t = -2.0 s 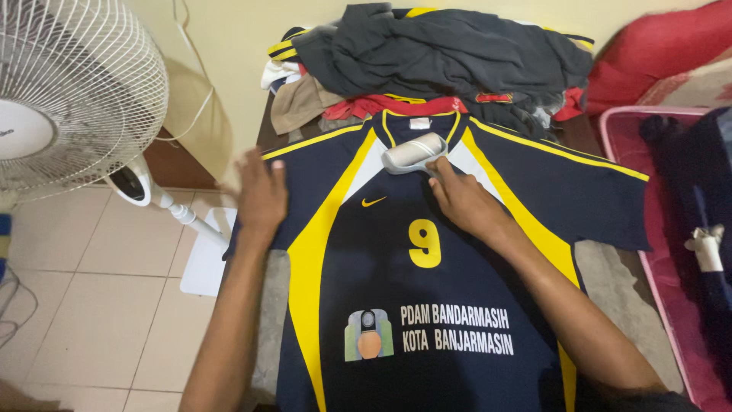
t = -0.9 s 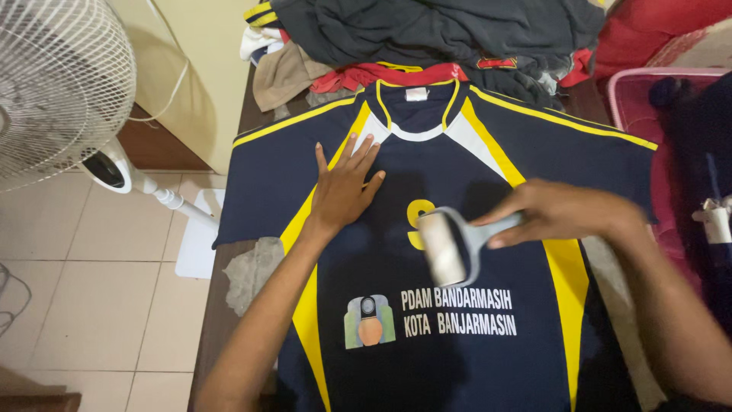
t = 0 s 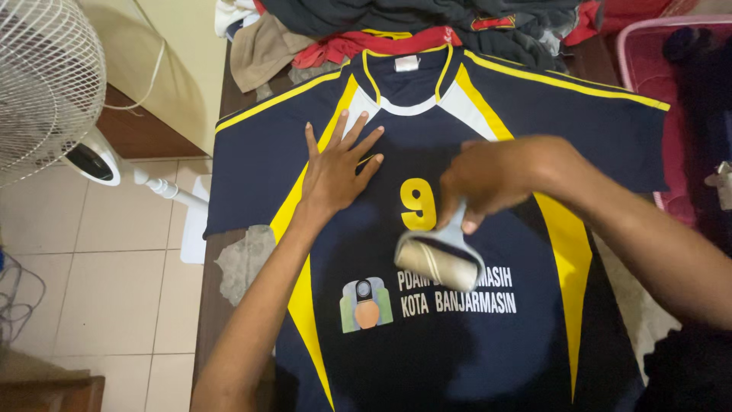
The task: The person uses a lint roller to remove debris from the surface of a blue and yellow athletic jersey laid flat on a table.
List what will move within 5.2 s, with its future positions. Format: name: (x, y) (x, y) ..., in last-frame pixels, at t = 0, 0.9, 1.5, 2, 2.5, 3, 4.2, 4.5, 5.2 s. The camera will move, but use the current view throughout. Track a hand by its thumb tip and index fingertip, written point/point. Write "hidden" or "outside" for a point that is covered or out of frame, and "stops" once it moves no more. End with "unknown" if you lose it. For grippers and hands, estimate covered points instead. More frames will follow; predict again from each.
grey-handled lint roller: (443, 252) (377, 272) (340, 338) (484, 226) (418, 324) (423, 310) (395, 369) (453, 260) (435, 303)
right hand: (469, 238)/(436, 234) (409, 252)/(379, 246) (371, 314)/(345, 310) (522, 215)/(493, 207) (453, 303)/(417, 292) (454, 283)/(419, 279) (427, 347)/(396, 342) (489, 253)/(454, 238) (476, 295)/(444, 277)

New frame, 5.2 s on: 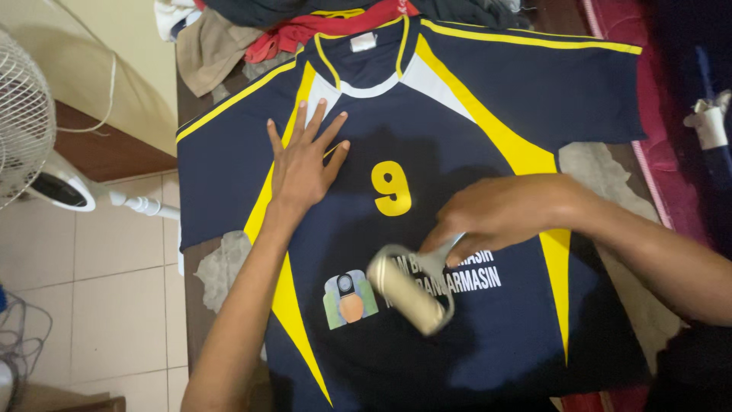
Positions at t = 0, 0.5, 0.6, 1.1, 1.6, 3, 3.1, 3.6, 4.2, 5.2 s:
grey-handled lint roller: (416, 283) (520, 259) (521, 253) (547, 283) (567, 304) (580, 287) (566, 234) (591, 271) (597, 276) (584, 268)
left hand: (345, 148)/(343, 115) (414, 168)/(421, 135) (445, 177)/(452, 144) (461, 182)/(468, 148) stops
right hand: (454, 269)/(423, 256) (544, 298)/(542, 250) (549, 298)/(550, 250) (576, 331)/(576, 276) (620, 351)/(602, 293) (630, 333)/(622, 275) (604, 291)/(604, 239) (619, 317)/(620, 279) stops

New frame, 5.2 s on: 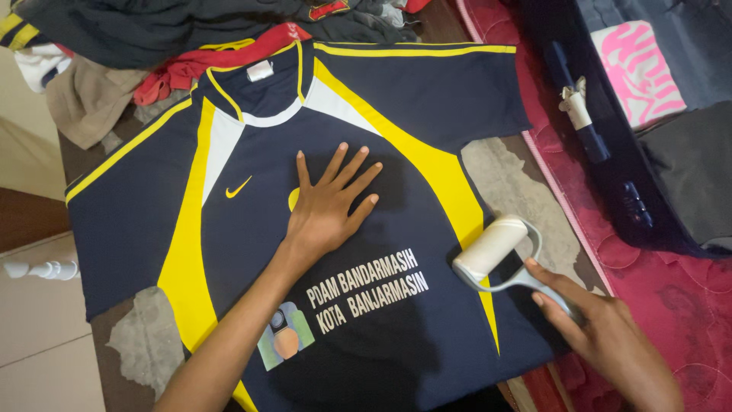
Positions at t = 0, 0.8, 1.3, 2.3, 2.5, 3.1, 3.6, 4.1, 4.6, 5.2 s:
grey-handled lint roller: (503, 260) (471, 226) (469, 226) (496, 247) (448, 203) (411, 244) (327, 304) (349, 268) (355, 278) (330, 338)
left hand: (374, 200)/(376, 167) (375, 201)/(377, 166) (375, 203)/(377, 168) (377, 201)/(379, 164) (377, 200)/(379, 166) (276, 290)/(273, 259) (227, 325)/(221, 294) (202, 371)/(176, 377) (191, 375)/(179, 376) (190, 345)/(164, 319)
right hand: (534, 301)/(534, 264) (498, 263)/(497, 229) (496, 264)/(496, 229) (527, 287)/(526, 250) (477, 238)/(473, 201) (457, 252)/(402, 221) (370, 283)/(317, 282) (390, 259)/(344, 244) (397, 266)/(341, 257) (369, 306)/(308, 323)

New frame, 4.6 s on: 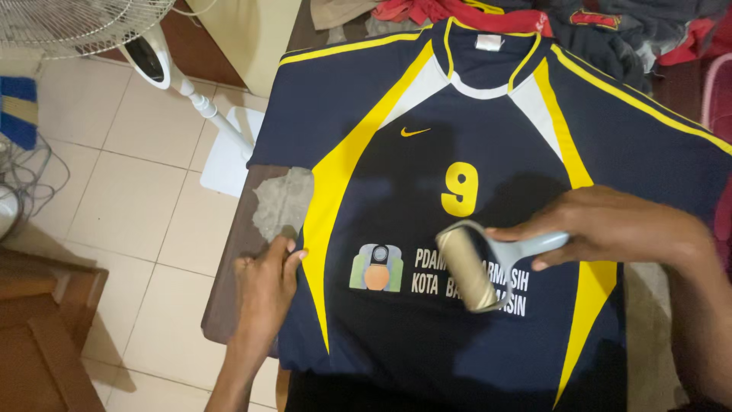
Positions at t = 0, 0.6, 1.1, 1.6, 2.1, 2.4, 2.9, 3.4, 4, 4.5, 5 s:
grey-handled lint roller: (483, 262) (442, 297) (440, 261) (462, 81) (473, 49) (478, 57) (412, 52) (416, 50) (358, 63) (355, 65) (359, 74)
left hand: (300, 253)/(291, 248) (318, 230)/(310, 197) (361, 172)/(359, 149) (370, 130)/(362, 92) (367, 125)/(359, 91) (366, 122)/(355, 87) (365, 121)/(353, 87) (332, 119)/(320, 86) (308, 130)/(291, 99) (315, 137)/(305, 106) (316, 138)/(306, 109)
right hand: (533, 276)/(480, 238) (492, 293)/(431, 273) (494, 263)/(435, 233) (486, 99)/(496, 65) (486, 70)/(505, 37) (491, 77)/(511, 43) (431, 74)/(429, 40) (429, 72)/(433, 37) (371, 87)/(371, 53) (357, 86)/(365, 45) (366, 94)/(377, 64)

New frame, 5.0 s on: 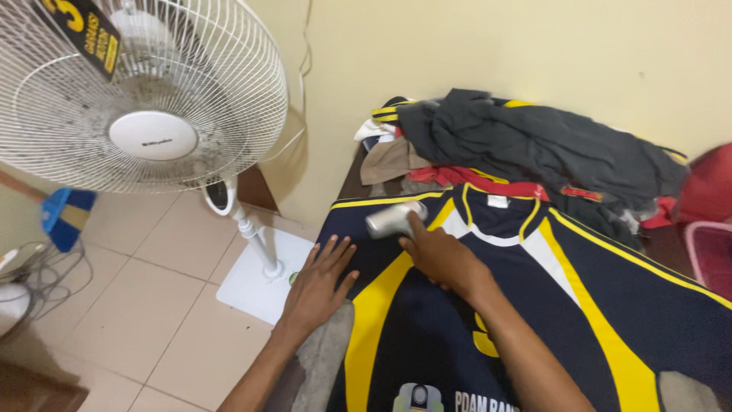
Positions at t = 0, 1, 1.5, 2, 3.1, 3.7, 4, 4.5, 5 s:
grey-handled lint roller: (397, 222) (369, 233) (369, 230) (548, 293) outside stops
navy and yellow number 9 jersey: (480, 338) (480, 338) (480, 338) (480, 338) (465, 340) (463, 340) (490, 345) (493, 350) (494, 352)
left hand: (356, 274)/(350, 246) (338, 266)/(325, 242) (338, 266)/(323, 241) (358, 272)/(351, 250) (663, 388)/(663, 348) (674, 377)/(668, 333) (659, 328)/(651, 301) (623, 280)/(625, 256) (594, 272)/(612, 247)
right hand: (405, 243)/(415, 219) (386, 256)/(393, 233) (380, 255)/(389, 224) (552, 327)/(543, 270) outside outside outside (644, 346)/(643, 317) (617, 355)/(613, 323)

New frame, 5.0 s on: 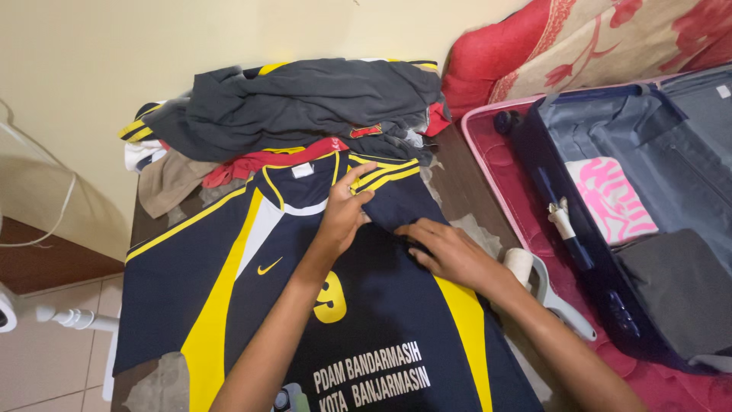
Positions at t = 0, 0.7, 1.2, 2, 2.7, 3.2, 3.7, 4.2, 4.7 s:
grey-handled lint roller: (535, 286) (535, 286) (535, 286) (535, 286) (520, 280) (438, 229) (435, 220) (424, 217) (413, 222)
left hand: (375, 194)/(380, 166) (344, 243)/(349, 236) (347, 237)/(340, 219) (379, 261)/(372, 225) (391, 276)/(393, 251) (401, 336)/(407, 319) (381, 331)/(385, 315) (327, 304)/(332, 289) (323, 302)/(321, 299)
right hand: (412, 257)/(398, 233) (407, 301)/(380, 284) (401, 279)/(391, 251) (470, 286)/(464, 238) (541, 293)/(531, 251) (472, 222)/(443, 196) (458, 194)/(430, 197) (456, 195)/(421, 194) (453, 217)/(416, 196)

